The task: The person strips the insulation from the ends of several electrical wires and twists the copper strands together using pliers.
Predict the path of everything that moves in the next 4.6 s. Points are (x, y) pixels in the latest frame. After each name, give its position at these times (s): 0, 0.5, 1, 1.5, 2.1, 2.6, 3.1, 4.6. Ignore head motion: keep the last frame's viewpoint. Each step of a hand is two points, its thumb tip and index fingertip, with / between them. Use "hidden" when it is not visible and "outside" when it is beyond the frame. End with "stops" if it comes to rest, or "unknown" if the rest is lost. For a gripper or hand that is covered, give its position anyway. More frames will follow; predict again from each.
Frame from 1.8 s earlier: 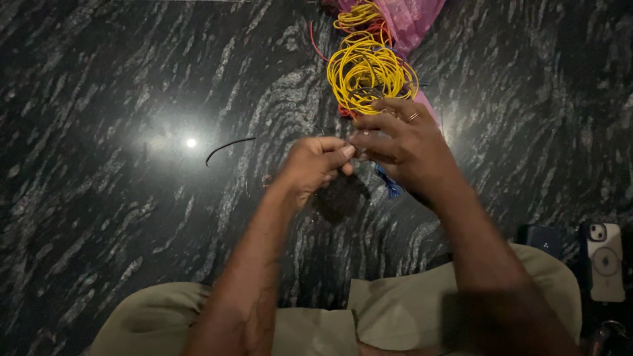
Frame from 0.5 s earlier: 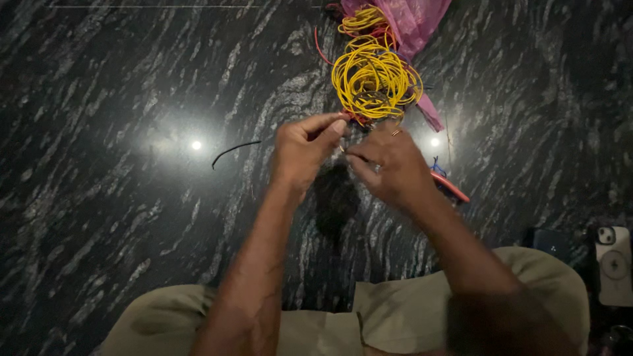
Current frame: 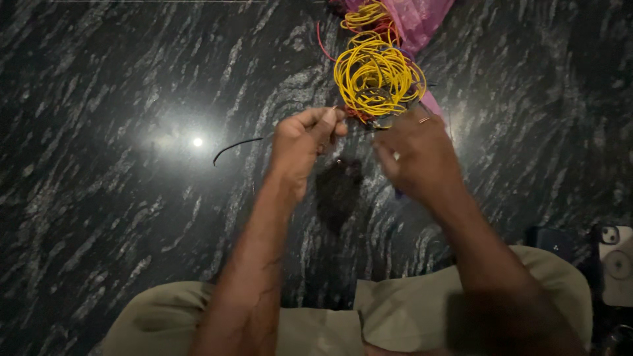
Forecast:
bare copper wire strands: (341, 133) (395, 136) (366, 135) (361, 134) (366, 148) (367, 150) (368, 140) (375, 144)
left hand: (334, 113)/(343, 117) (378, 153)/(387, 157) (356, 128)/(359, 123) (355, 128)/(362, 111) (362, 157)/(370, 142) (359, 140)/(363, 138) (366, 146)/(364, 134) (366, 141)/(371, 152)
right hand: (379, 152)/(380, 149) (425, 105)/(427, 103) (381, 147)/(379, 144) (368, 148)/(368, 135) (376, 145)/(371, 131) (379, 144)/(375, 136) (377, 138)/(374, 129) (393, 143)/(378, 131)

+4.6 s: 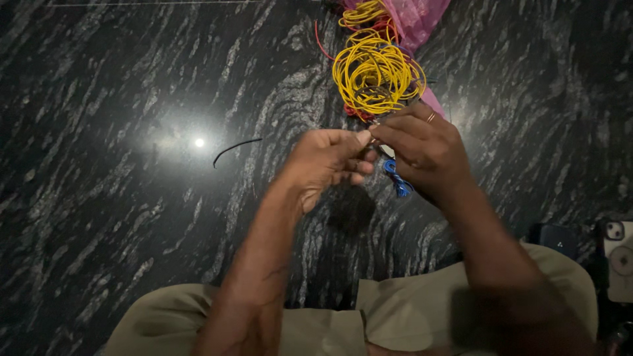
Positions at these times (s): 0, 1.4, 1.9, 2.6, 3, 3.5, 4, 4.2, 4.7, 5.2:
left hand: (363, 137)/(369, 149) (349, 135)/(348, 127) (352, 138)/(354, 131) (345, 107)/(368, 98) (367, 138)/(375, 121) (353, 117)/(372, 118) (372, 142)/(385, 120) (361, 138)/(378, 119) (366, 137)/(370, 126) (359, 135)/(366, 124)
right hand: (391, 139)/(375, 127) (386, 122)/(376, 126) (370, 152)/(361, 130) (378, 131)/(367, 141) (377, 138)/(367, 137) (377, 131)/(363, 129) (385, 133)/(380, 129) (382, 135)/(374, 136) (372, 145)/(372, 148) (379, 134)/(367, 144)

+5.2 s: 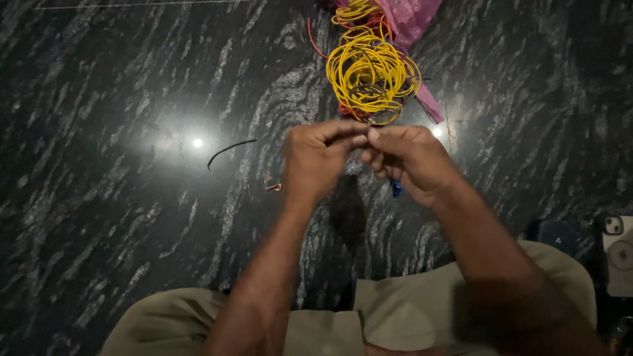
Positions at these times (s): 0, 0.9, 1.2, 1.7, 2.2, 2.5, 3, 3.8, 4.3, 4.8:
bare copper wire strands: (368, 137) (358, 140) (358, 142) (364, 137) (355, 135) (366, 124) (359, 129) (359, 140) (365, 137) (362, 135)
left hand: (358, 135)/(365, 124) (351, 138)/(351, 126) (356, 143)/(363, 134) (357, 136)/(357, 129) (353, 132)/(359, 132) (321, 113)/(333, 106) (355, 130)/(356, 121) (347, 126)/(357, 141) (358, 138)/(364, 134) (350, 132)/(353, 127)
right hand: (378, 134)/(366, 144) (361, 152)/(359, 129) (364, 137)/(367, 143) (371, 124)/(372, 148) (359, 140)/(360, 125) (376, 125)/(371, 117) (366, 135)/(365, 125) (382, 137)/(365, 127) (373, 137)/(369, 130) (386, 117)/(373, 117)

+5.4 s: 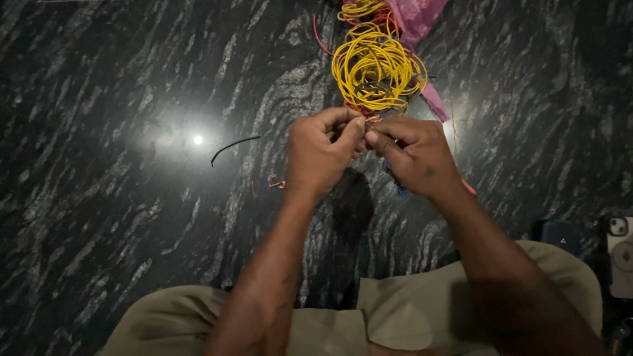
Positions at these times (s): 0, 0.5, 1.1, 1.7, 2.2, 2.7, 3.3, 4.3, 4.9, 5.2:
bare copper wire strands: (371, 122) (368, 129) (370, 129) (371, 133) (361, 130) (366, 140) (363, 140) (344, 146) (259, 165) (270, 172)
left hand: (360, 120)/(364, 122) (362, 135)/(364, 132) (358, 128)/(362, 126) (360, 134)/(361, 124) (352, 123)/(356, 123) (361, 142)/(361, 134) (356, 137)/(355, 130) (337, 142)/(340, 133) (250, 154)/(244, 149) (268, 172)/(257, 165)
right hand: (372, 139)/(369, 133) (374, 133)/(376, 124) (388, 121)/(394, 84) (379, 123)/(380, 153) (374, 137)/(370, 122) (374, 133)/(370, 137) (364, 143)/(368, 143) (350, 144)/(347, 158) (359, 155)/(363, 145) (363, 161)/(362, 145)

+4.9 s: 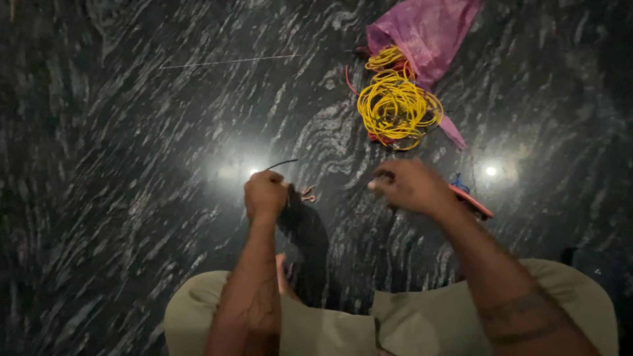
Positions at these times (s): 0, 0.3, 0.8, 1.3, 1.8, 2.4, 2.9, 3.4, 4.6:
short dark blue wire: hidden hidden hidden hidden hidden hidden (451, 122) (375, 192) (356, 187)
left hand: (284, 184)/(279, 179) (298, 200)/(290, 193) (310, 195)/(309, 183) (321, 184)/(309, 174) (353, 165)/(343, 163) (355, 171)/(346, 166) (357, 165)/(348, 162) (374, 199)/(376, 190) (351, 158)/(344, 170)
right hand: (372, 188)/(378, 180) (377, 193)/(378, 180) (379, 198)/(378, 182) (428, 168)/(429, 153) (406, 156)/(413, 138) (430, 128)/(427, 111) (448, 133)/(450, 126) (377, 210)/(377, 210) (378, 218)/(372, 210)

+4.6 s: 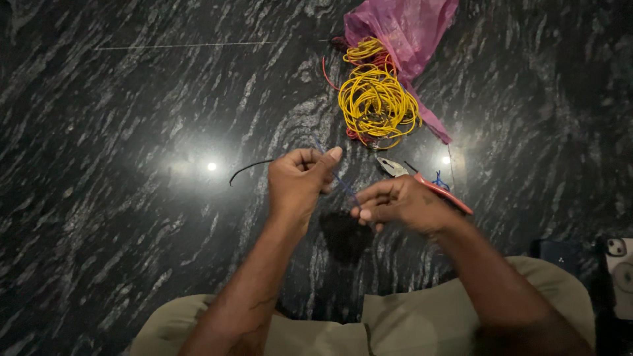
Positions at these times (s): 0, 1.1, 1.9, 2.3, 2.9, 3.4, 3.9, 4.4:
red-handled pliers: (421, 184) (404, 182) (370, 189) (370, 188) (370, 189) (377, 201) (370, 222) (365, 242)
short dark blue wire: (341, 182) (337, 153) (337, 160) (340, 160) (338, 156) (330, 165) (343, 176) (371, 184)
left hand: (337, 151)/(328, 164) (333, 154)/(339, 152) (338, 164)/(333, 165) (337, 162)/(334, 162) (335, 157)/(339, 154) (322, 159)/(328, 156) (336, 169)/(335, 166) (361, 174)/(357, 164)
right hand: (365, 213)/(357, 204) (413, 192)/(395, 195) (361, 204)/(364, 206) (355, 196)/(359, 209) (364, 190)/(353, 195) (373, 216)/(371, 217) (362, 250)/(383, 211) (381, 197)/(376, 187)

